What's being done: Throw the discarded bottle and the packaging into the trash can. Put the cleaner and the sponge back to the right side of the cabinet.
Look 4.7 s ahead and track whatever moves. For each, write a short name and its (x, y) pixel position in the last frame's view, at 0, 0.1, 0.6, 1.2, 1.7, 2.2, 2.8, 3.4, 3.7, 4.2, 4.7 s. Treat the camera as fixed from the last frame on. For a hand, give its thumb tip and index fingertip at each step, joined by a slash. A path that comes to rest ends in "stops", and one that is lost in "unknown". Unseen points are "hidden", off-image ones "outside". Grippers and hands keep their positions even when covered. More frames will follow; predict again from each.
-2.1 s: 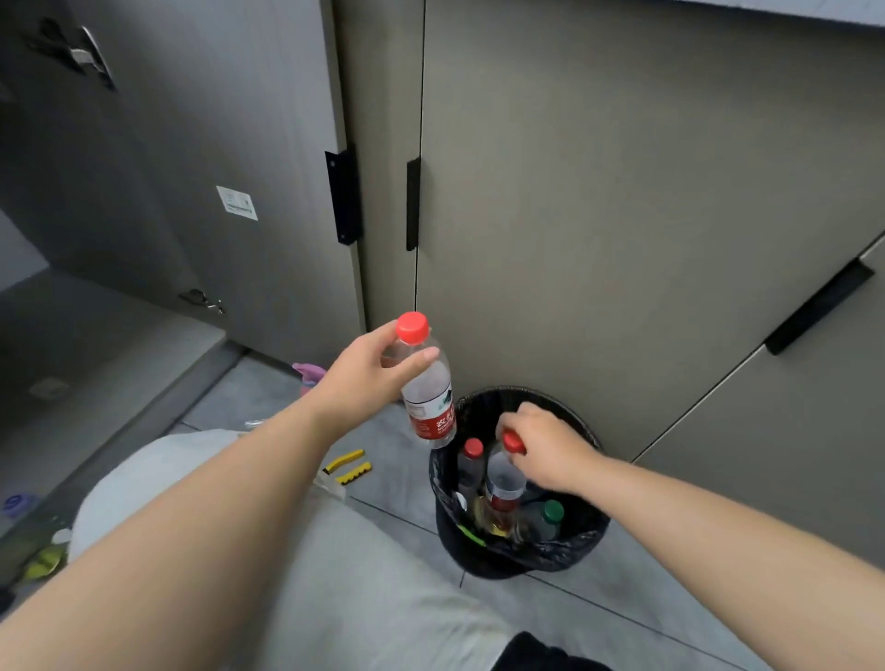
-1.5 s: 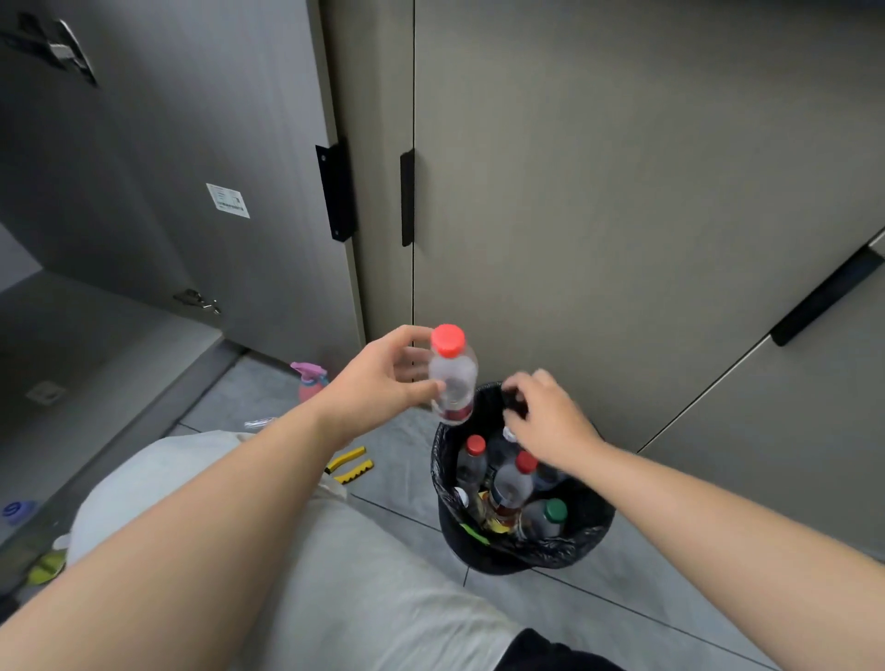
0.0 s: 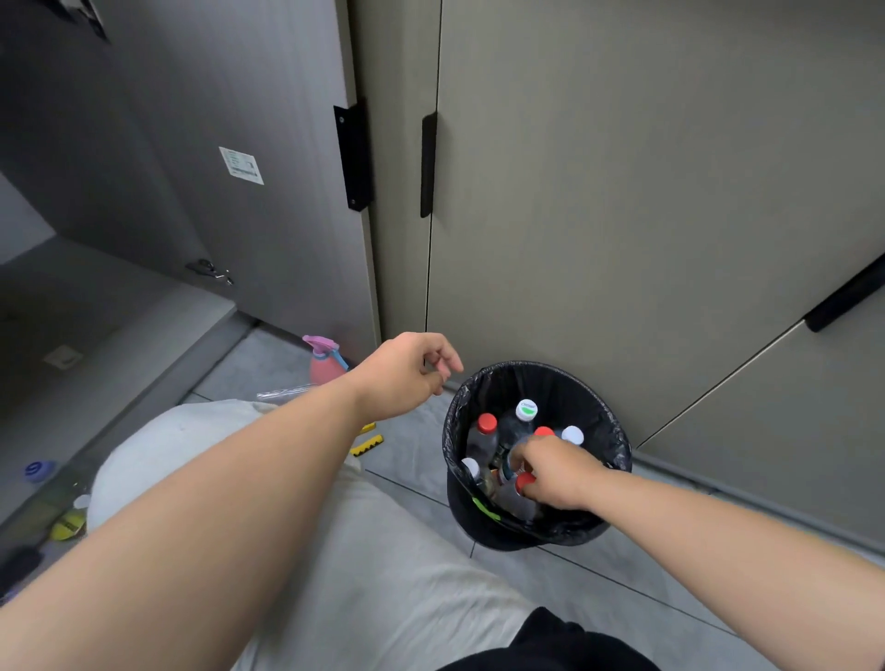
clear water bottle with red cap: (517, 495) (515, 497) (495, 486) hidden hidden hidden hidden hidden hidden hidden hidden
pink spray bottle: (325, 365) (325, 365) (325, 365) (301, 364) (238, 341) (224, 332) (215, 326) stops
green soap bottle with white pump: (71, 523) (71, 523) (71, 523) (71, 523) (71, 523) (71, 523) (57, 497) (58, 489) (129, 400) (237, 349) (227, 340)
clear bottle of green liquid with purple cap: (47, 484) (47, 484) (47, 484) (47, 484) (47, 484) (47, 484) (47, 484) outside outside (70, 384) (126, 373)
left hand: (434, 371)/(455, 375) (425, 374)/(447, 376) (245, 334)/(251, 332) (174, 414)/(181, 404) (168, 417)/(177, 404) (85, 423)/(90, 413) (86, 500)/(94, 484) (37, 472)/(49, 455) (78, 444)/(75, 433) (138, 382)/(129, 375) (168, 356)/(158, 354)
right hand: (525, 482)/(516, 475) (524, 476)/(517, 473) (375, 365)/(365, 362) (314, 344)/(332, 343) (247, 314)/(266, 315) (220, 306)/(240, 303) (138, 476)/(121, 464) (114, 452)/(105, 462) (177, 369)/(164, 376) (253, 334)/(251, 329) (224, 345)/(211, 329)

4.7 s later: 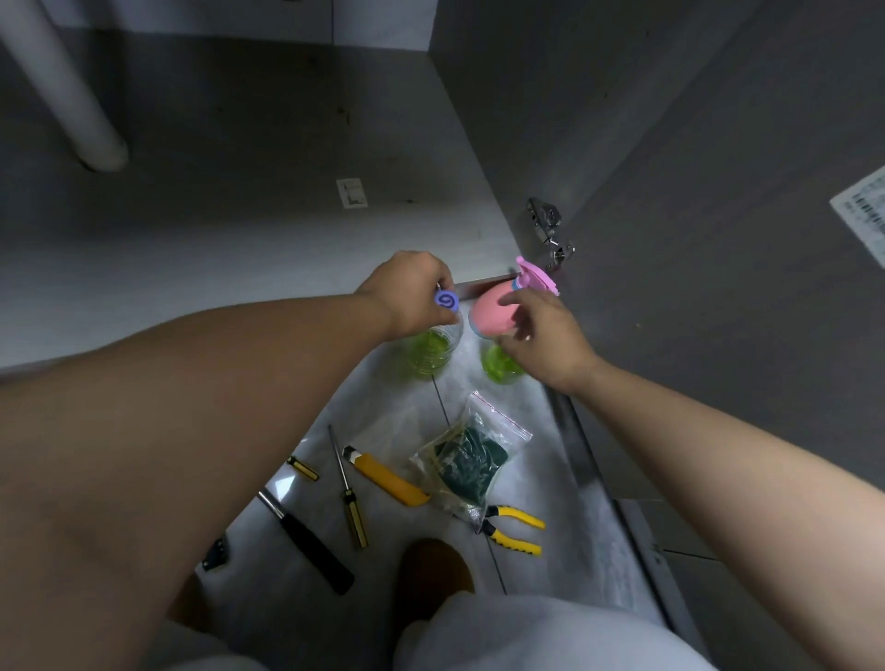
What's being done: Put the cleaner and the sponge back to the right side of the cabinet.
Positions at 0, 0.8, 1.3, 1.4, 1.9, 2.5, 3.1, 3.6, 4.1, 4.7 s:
clear bottle of green liquid with purple cap: (433, 340) (467, 323) (469, 314) stops
zip bag of green sponges: (467, 458) (467, 458) (467, 458) (467, 458) (483, 457) (460, 396) (470, 355) (472, 365) (476, 386) (481, 374)
left hand: (457, 313)/(447, 298) (408, 311)/(424, 317) (416, 369)/(417, 369) (421, 411)/(416, 393) (475, 462)/(464, 457) (471, 400)/(439, 403) (464, 355)/(445, 344) (472, 378)/(449, 371) (471, 397)/(440, 384) (476, 386)/(444, 373)
right hand: (508, 340)/(508, 306) (468, 305)/(476, 299) (498, 355)/(494, 358) (500, 404)/(506, 430) (478, 447)/(467, 470) (484, 410)/(478, 399) (476, 366)/(471, 368) (494, 374)/(487, 391) (488, 292)/(494, 280) (495, 283)/(493, 272)

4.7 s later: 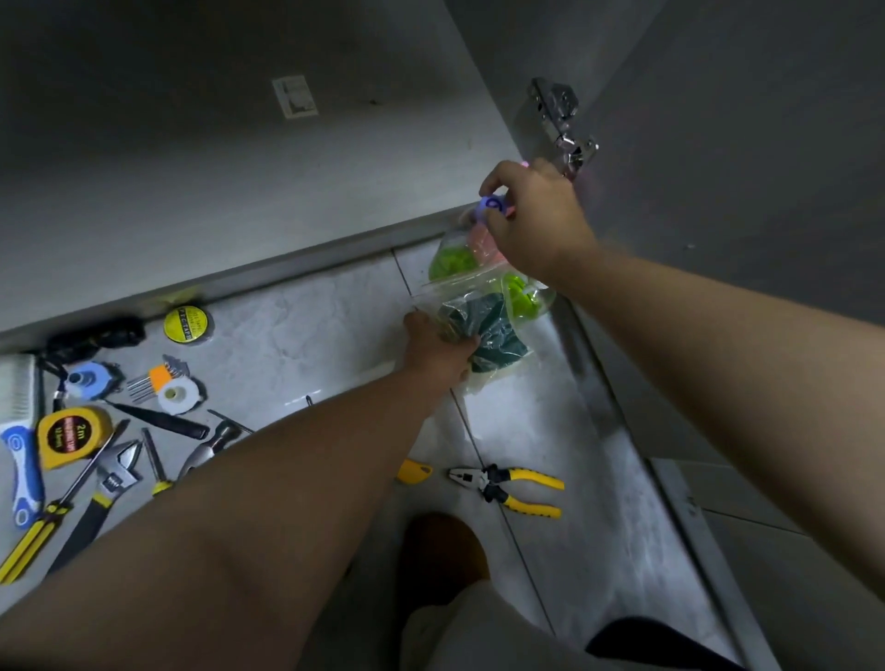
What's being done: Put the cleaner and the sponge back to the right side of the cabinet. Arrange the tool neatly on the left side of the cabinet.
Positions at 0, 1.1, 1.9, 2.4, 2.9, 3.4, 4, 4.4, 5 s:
yellow utility knife: (412, 472) (395, 468) (297, 406) (284, 390) (277, 398) stops
yellow-handled pliers: (505, 487) (490, 477) (365, 377) (356, 371) (354, 360) stops
tape roll with yellow label: (185, 324) (185, 324) (185, 324) (185, 324) (185, 324) (185, 324) (185, 324) (230, 333) (314, 349)
black plastic bundle: (97, 339) (97, 339) (97, 339) (97, 339) (97, 339) (97, 339) (97, 339) (122, 340) (235, 332)
left hand: (476, 337)/(437, 324) (365, 464)/(387, 439) (242, 384)/(281, 374) (247, 370)/(288, 349) outside outside (73, 403)/(76, 344) (94, 368)/(97, 337) (234, 344)/(230, 335)
right hand: (490, 203)/(487, 189) (505, 506)/(512, 459) (361, 413)/(391, 380) (366, 392)/(374, 362) (216, 378)/(214, 338) (53, 533)/(85, 475) (200, 394)/(146, 356) (190, 357)/(175, 325) (307, 378)/(309, 337)

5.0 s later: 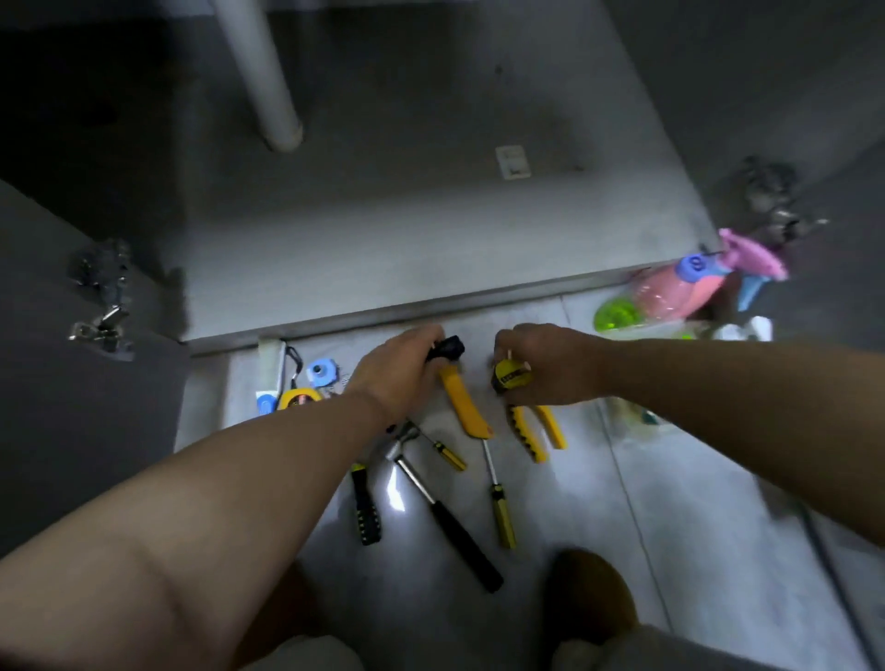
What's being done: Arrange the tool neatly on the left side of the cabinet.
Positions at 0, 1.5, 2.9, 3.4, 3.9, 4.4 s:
tape roll with yellow label: (510, 374) (714, 403) stops
black plastic bundle: (445, 349) (655, 491) hidden hidden hidden (670, 466)
white tap adapter: (379, 393) (379, 393) hidden (379, 394) (400, 391) (536, 332)
blue tap adapter: (321, 372) (321, 372) (321, 372) (326, 374) (345, 371) (447, 370)
left hand: (445, 359)/(442, 350) (637, 518)/(632, 494) (381, 438)/(395, 415) (316, 389)/(324, 366) (340, 375)/(338, 368) (445, 375)/(441, 364)
right hand: (510, 398)/(509, 362) (646, 500)/(644, 511) (509, 425)/(522, 437) (382, 403)/(372, 373) (411, 387)/(400, 379) (543, 330)/(537, 328)

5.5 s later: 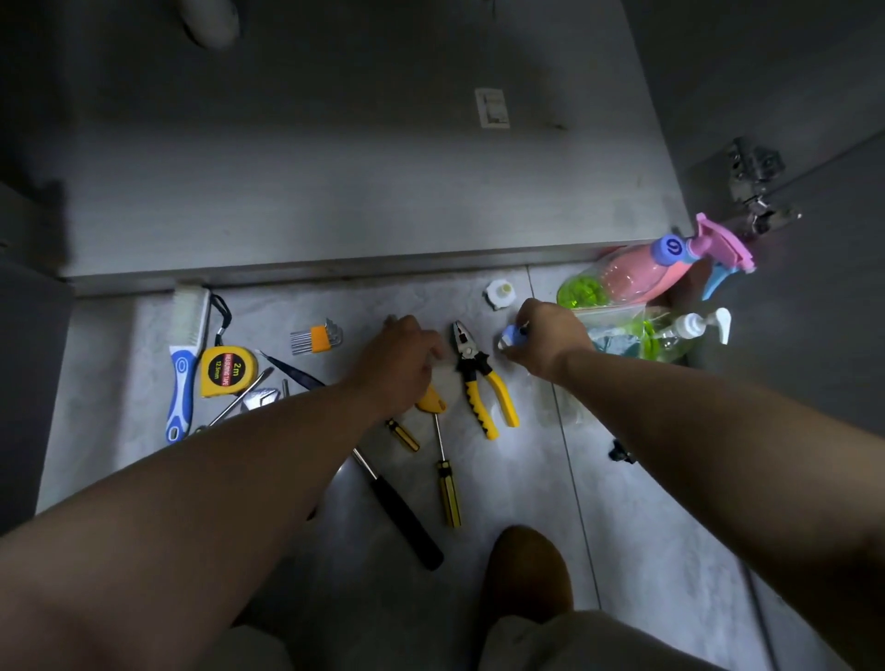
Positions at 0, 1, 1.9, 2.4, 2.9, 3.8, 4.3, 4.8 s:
yellow utility knife: (429, 397) (405, 383) stops
yellow-handled pliers: (480, 378) (473, 373) (440, 361) (449, 367) stops
claw hammer with black grip: (380, 486) (380, 486) (380, 486) (380, 486) (408, 491) (241, 449) (177, 413) (150, 394)
blue and white brush: (184, 360) (184, 360) (280, 340) (290, 352) stops
yellow tape measure: (228, 369) (228, 369) (319, 368) (382, 351) stops
adjustable wrench with black handle: (260, 400) (260, 400) (206, 509) (287, 463) (299, 458) (344, 507) stops
long yellow and black screwdriver: (232, 403) (232, 403) (241, 470) (295, 431) (299, 427) (285, 486) stops
left hand: (422, 366)/(436, 355) (368, 402)/(377, 367) (328, 421)/(286, 351) (308, 457)/(269, 416) (287, 457)/(279, 404) (251, 434)/(270, 445) (199, 407)/(219, 409) (189, 411)/(182, 383)
right hand: (504, 339)/(522, 323) (466, 405)/(491, 364) (426, 393)/(457, 364) (466, 363)/(472, 353) (422, 507)/(415, 478) (247, 445)/(274, 452) (292, 433)/(283, 431) (313, 396)/(302, 405)

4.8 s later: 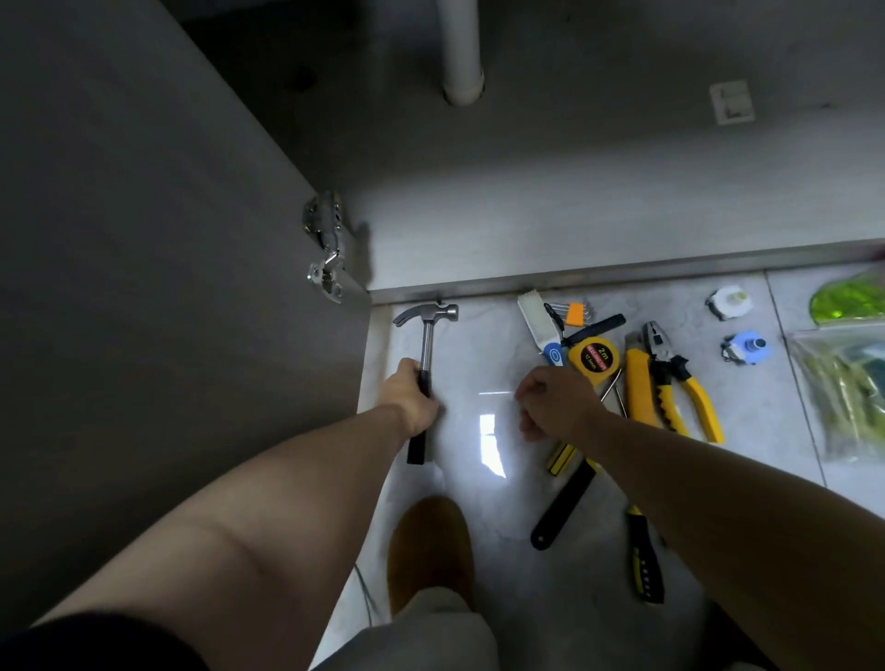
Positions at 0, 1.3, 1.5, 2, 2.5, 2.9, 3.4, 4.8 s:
yellow utility knife: (639, 380) (639, 380) (639, 380) (639, 380) (639, 380) (639, 380) (636, 356) (679, 385)
yellow-handled pliers: (675, 380) (666, 359) (671, 374) (679, 382) (514, 361) (475, 366) (459, 364) (457, 365)
adjustable wrench with black handle: (567, 499) (567, 499) (567, 499) (567, 499) (567, 499) (567, 499) (567, 499) (581, 482)
left hand: (431, 397)/(425, 375) (488, 403)/(499, 372) (534, 419)/(546, 364) (550, 431)/(560, 376) (553, 345)/(544, 361) (498, 379)/(469, 366) (468, 394)/(443, 370) (572, 423)/(531, 325)
right hand: (531, 395)/(521, 402) (648, 416)/(664, 387) (664, 416)/(698, 396) (646, 407)/(695, 399) (504, 411)/(524, 365) (533, 412)/(528, 402) (591, 402)/(610, 365) (568, 476)/(581, 485)

